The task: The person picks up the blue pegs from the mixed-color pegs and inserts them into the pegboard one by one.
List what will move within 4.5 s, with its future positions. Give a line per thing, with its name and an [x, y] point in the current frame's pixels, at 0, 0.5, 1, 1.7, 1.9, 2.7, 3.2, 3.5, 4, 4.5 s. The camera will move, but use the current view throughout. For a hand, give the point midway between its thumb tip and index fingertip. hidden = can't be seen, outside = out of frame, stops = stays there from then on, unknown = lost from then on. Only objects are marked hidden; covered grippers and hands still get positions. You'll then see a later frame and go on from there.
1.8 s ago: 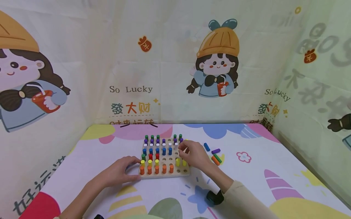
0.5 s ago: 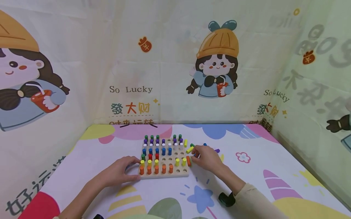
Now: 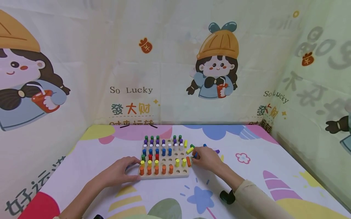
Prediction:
blue wooden peg: [196, 155] [196, 155] [200, 160] [197, 156] [197, 156] [196, 156] [191, 153] [188, 152] [181, 152] [178, 152]
right hand: [193, 160] [194, 163] [197, 166] [198, 162] [198, 162] [198, 159] [194, 157] [190, 156] [183, 155] [179, 155]

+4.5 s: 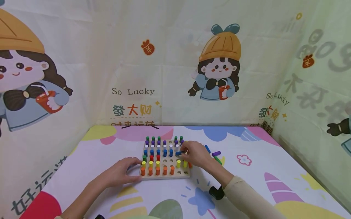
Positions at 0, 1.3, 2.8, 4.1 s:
right hand: [180, 156] [182, 155] [204, 152] [208, 152]

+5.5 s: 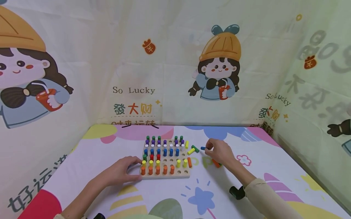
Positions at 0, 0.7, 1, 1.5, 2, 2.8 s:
blue wooden peg: [205, 148] [194, 151] [190, 152] [185, 153] stops
right hand: [207, 152] [196, 154] [192, 154] [187, 155] [185, 153] [183, 152]

